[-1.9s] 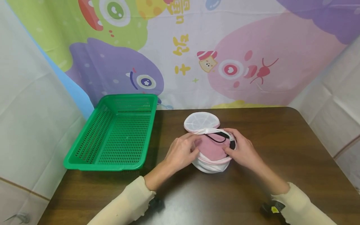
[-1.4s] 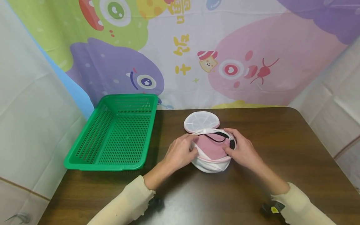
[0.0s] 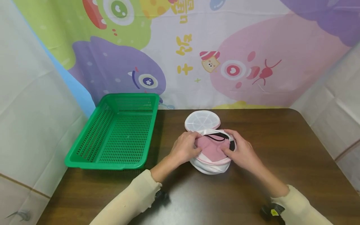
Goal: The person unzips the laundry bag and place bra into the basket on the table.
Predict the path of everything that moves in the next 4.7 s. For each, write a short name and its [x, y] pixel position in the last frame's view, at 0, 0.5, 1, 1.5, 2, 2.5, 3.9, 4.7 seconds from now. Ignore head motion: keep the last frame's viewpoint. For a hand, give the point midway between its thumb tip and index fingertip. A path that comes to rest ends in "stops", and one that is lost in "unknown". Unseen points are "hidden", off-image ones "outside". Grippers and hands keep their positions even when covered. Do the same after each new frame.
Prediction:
pink bra with black straps: [213, 148] [212, 148] [211, 148] [210, 145] [209, 144] [205, 139] [206, 141] [205, 133]
left hand: [199, 142] [197, 144] [195, 142] [193, 139] [195, 139] [190, 133] [194, 136] [190, 131]

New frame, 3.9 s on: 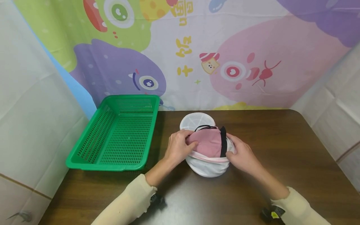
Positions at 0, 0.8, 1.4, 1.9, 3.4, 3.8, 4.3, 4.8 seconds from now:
pink bra with black straps: [206, 142] [205, 134] [199, 125] [198, 128] [191, 128] [184, 126] [173, 124] [165, 122]
left hand: [194, 137] [190, 133] [184, 126] [184, 127] [176, 127] [171, 124] [162, 123] [154, 122]

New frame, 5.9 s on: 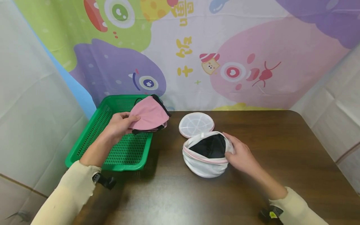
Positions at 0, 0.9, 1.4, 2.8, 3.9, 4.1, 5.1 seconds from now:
pink bra with black straps: [149, 114] [139, 105] [139, 107] [135, 116] [135, 121] [135, 121] [132, 121]
left hand: [139, 115] [131, 109] [131, 112] [129, 121] [128, 124] [125, 120] [124, 110]

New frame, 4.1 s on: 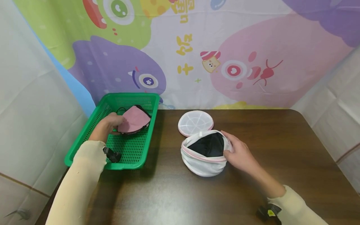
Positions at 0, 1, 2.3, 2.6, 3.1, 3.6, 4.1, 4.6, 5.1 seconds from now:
left hand: [125, 119] [124, 109] [154, 114] [156, 113] [164, 116] [172, 122] [179, 129] [184, 135] [188, 138]

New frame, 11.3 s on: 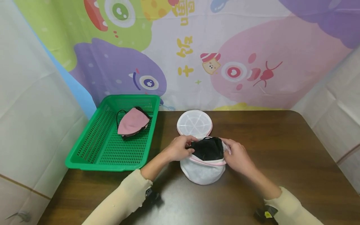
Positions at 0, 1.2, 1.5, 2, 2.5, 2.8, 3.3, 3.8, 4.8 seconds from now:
black bra: [207, 149] [207, 150] [207, 150] [207, 149] [203, 145] [203, 144] [202, 141] [200, 138] [194, 136]
left hand: [194, 144] [196, 146] [197, 148] [194, 149] [190, 142] [189, 142] [189, 137] [187, 133] [180, 134]

